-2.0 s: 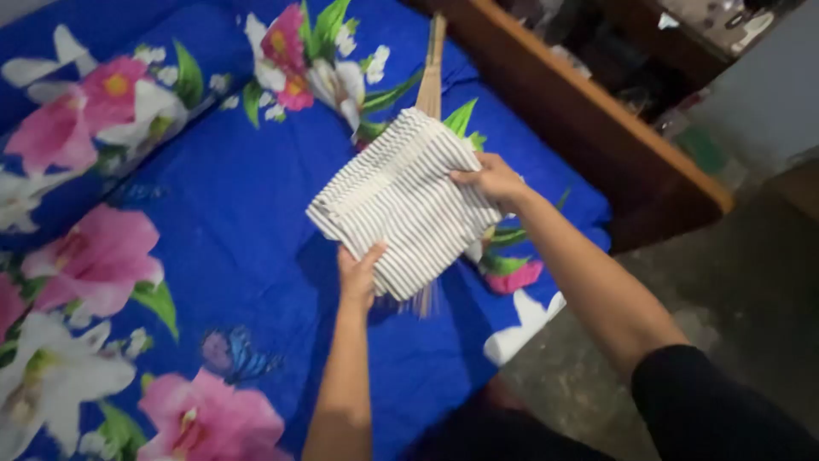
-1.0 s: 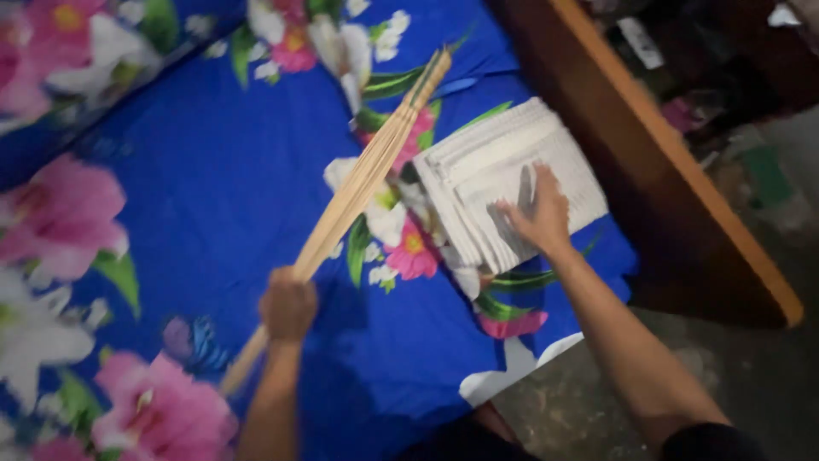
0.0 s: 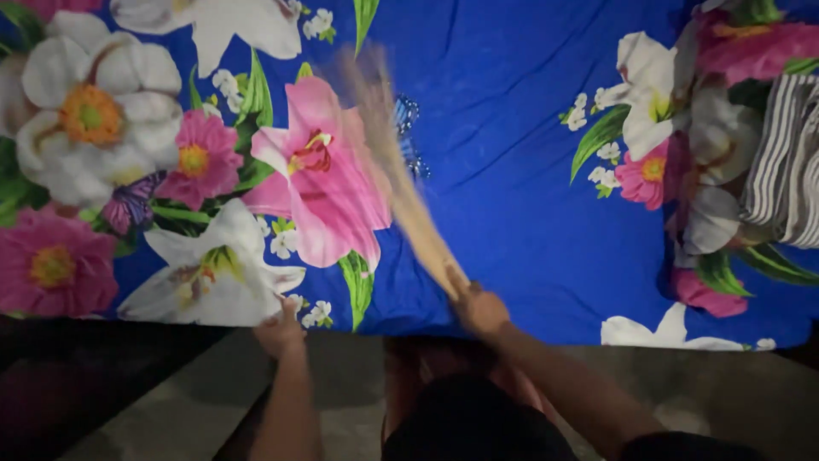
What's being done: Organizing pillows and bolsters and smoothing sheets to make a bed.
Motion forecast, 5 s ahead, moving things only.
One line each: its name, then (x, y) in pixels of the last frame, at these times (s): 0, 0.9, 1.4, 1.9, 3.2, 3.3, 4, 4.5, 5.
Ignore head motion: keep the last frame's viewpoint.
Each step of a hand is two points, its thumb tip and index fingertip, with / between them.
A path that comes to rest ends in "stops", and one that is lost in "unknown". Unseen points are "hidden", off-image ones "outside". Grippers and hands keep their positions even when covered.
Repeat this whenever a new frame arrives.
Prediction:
stick broom: (403, 199) (221, 287) (226, 160) (131, 303) hidden hidden hidden hidden hidden
blue floral bolster: outside outside outside outside outside outside outside (463, 27) (462, 75)
blue floral bed sheet: (461, 115) (369, 97) (445, 107) stops
left hand: (289, 297)/(277, 316) (225, 325)/(229, 326) (210, 294)/(203, 289) (243, 241)/(220, 213) outside outside (374, 43)/outside (421, 52)/outside (428, 56)/outside
right hand: (459, 300)/(455, 264) (327, 309)/(312, 282) (297, 222)/(305, 181) (291, 324)/(286, 287) outside outside (456, 30)/(462, 41) outside (518, 26)/(527, 39)

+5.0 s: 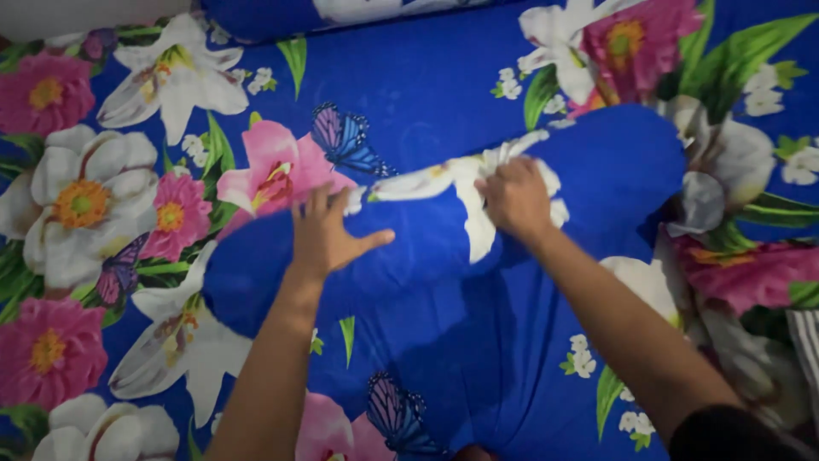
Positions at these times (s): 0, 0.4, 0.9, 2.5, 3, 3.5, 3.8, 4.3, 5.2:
blue floral bolster: (442, 218) (501, 185) (537, 203) (511, 131) stops
blue floral bolster: (365, 13) (365, 13) (365, 13) (365, 13) (300, 39) (363, 46) outside outside outside
left hand: (390, 240)/(345, 188) (428, 225)/(380, 171) (449, 276)/(403, 217) (432, 344)/(400, 312) (433, 349)/(404, 322) (417, 319)/(390, 293) (406, 206)/(369, 170) (348, 65)/outside (362, 148)/(325, 97)
right hand: (479, 185)/(492, 193) (545, 148)/(551, 161) (562, 203)/(575, 211) (457, 113)/(464, 86) (385, 99)/(384, 37) (381, 113)/(394, 26) (401, 111)/(403, 24) (467, 39)/outside (496, 119)/(507, 78)

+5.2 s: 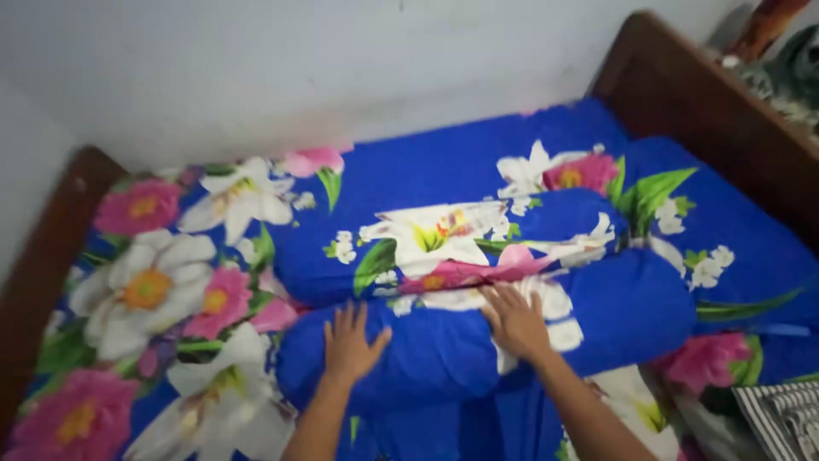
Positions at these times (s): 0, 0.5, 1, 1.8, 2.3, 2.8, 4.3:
left hand: (389, 334)/(364, 299) (357, 446)/(338, 406) outside outside outside outside outside
right hand: (483, 311)/(486, 284) (486, 369)/(496, 325) (441, 437)/(454, 386) outside outside outside outside

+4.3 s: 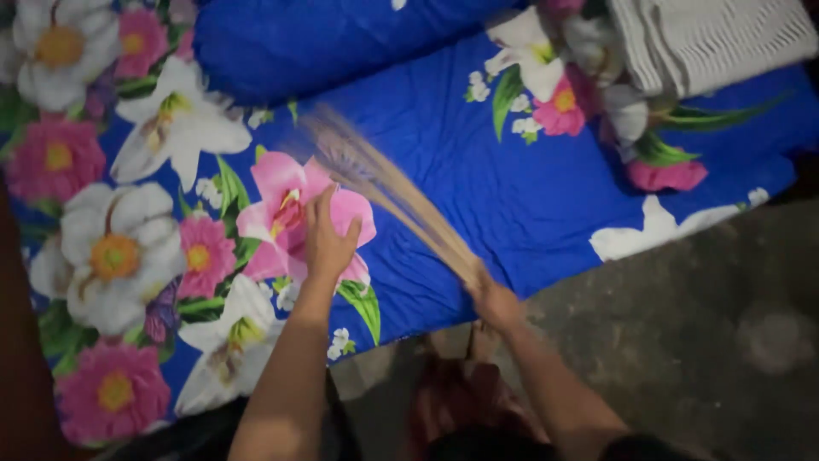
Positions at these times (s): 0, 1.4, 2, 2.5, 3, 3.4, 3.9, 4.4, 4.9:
stick broom: (403, 205) hidden (394, 145) stops
blue floral bed sheet: (409, 134) (342, 145) (391, 148) (398, 152) (398, 170) (367, 130) (380, 157) (371, 198) (379, 188)
left hand: (359, 216)/(334, 181) (309, 324)/(306, 333) (277, 334)/(278, 341) (302, 327)/(316, 338) (319, 308)/(327, 322) (305, 298)/(313, 303) (290, 299)/(292, 305) (373, 328)/(361, 322) (368, 340)/(375, 334)
right hand: (468, 284)/(480, 257) (483, 23)/outside (466, 256)/(466, 269) (462, 290)/(472, 295) (463, 264)/(472, 282) (457, 262)/(471, 258) (463, 257)/(477, 258) (459, 307)/(477, 300) (471, 292)/(468, 290)

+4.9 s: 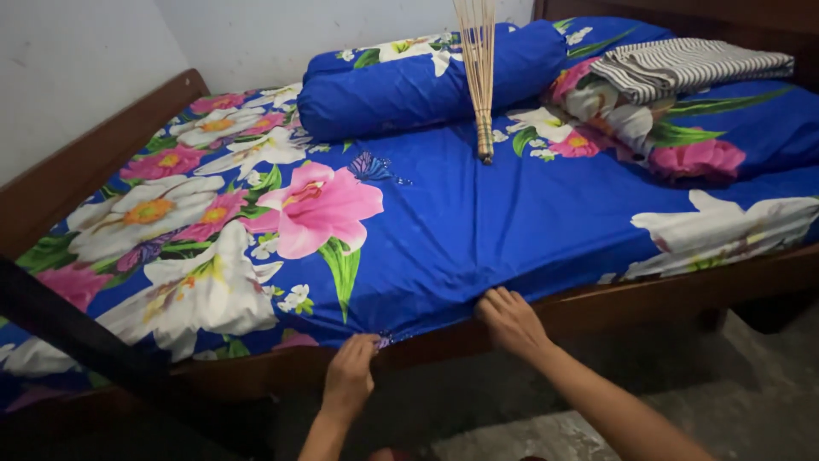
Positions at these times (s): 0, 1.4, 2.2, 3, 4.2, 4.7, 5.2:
blue floral bed sheet: (409, 186) (421, 198) (437, 205) (435, 207) (424, 202) (430, 187) (426, 201)
left hand: (364, 362)/(373, 344) (408, 360)/(390, 337) (408, 358)/(398, 342) (546, 315)/(541, 280) unknown
right hand: (488, 324)/(483, 316) (469, 348)/(474, 315) (565, 322)/(562, 301) (558, 313)/(560, 317) (639, 304)/(641, 297) (695, 285)/(690, 270) (721, 318)/(717, 318)

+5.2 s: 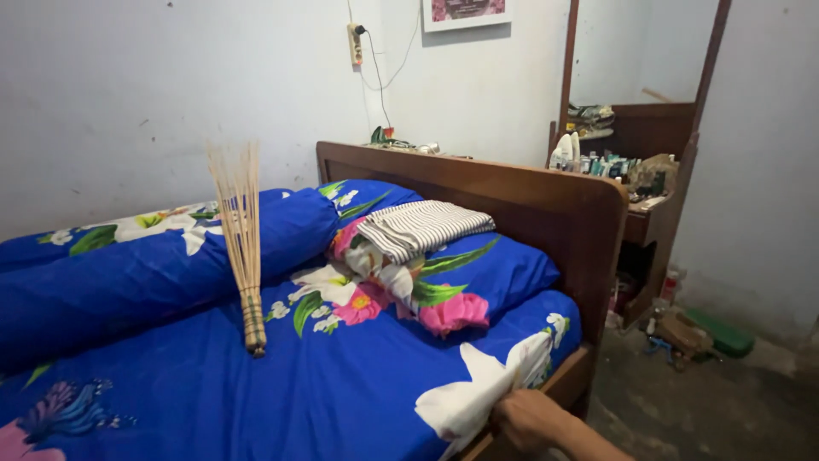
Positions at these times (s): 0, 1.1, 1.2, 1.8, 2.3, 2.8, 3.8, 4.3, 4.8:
stick broom: (243, 254) (243, 254) (243, 254) (243, 254) (243, 254) (243, 254) (243, 254) (243, 254) (269, 316)
blue floral bed sheet: (179, 384) (222, 375) (222, 374) (197, 365) stops
left hand: (468, 432)/(468, 421) (489, 396)/(490, 345) (492, 396)/(492, 343) (509, 402)/(495, 360) outside outside unknown
right hand: (504, 424)/(502, 423) (532, 377)/(537, 376) (551, 379)/(545, 370) (560, 368)/(548, 357) (354, 445)/(338, 428) outside unknown

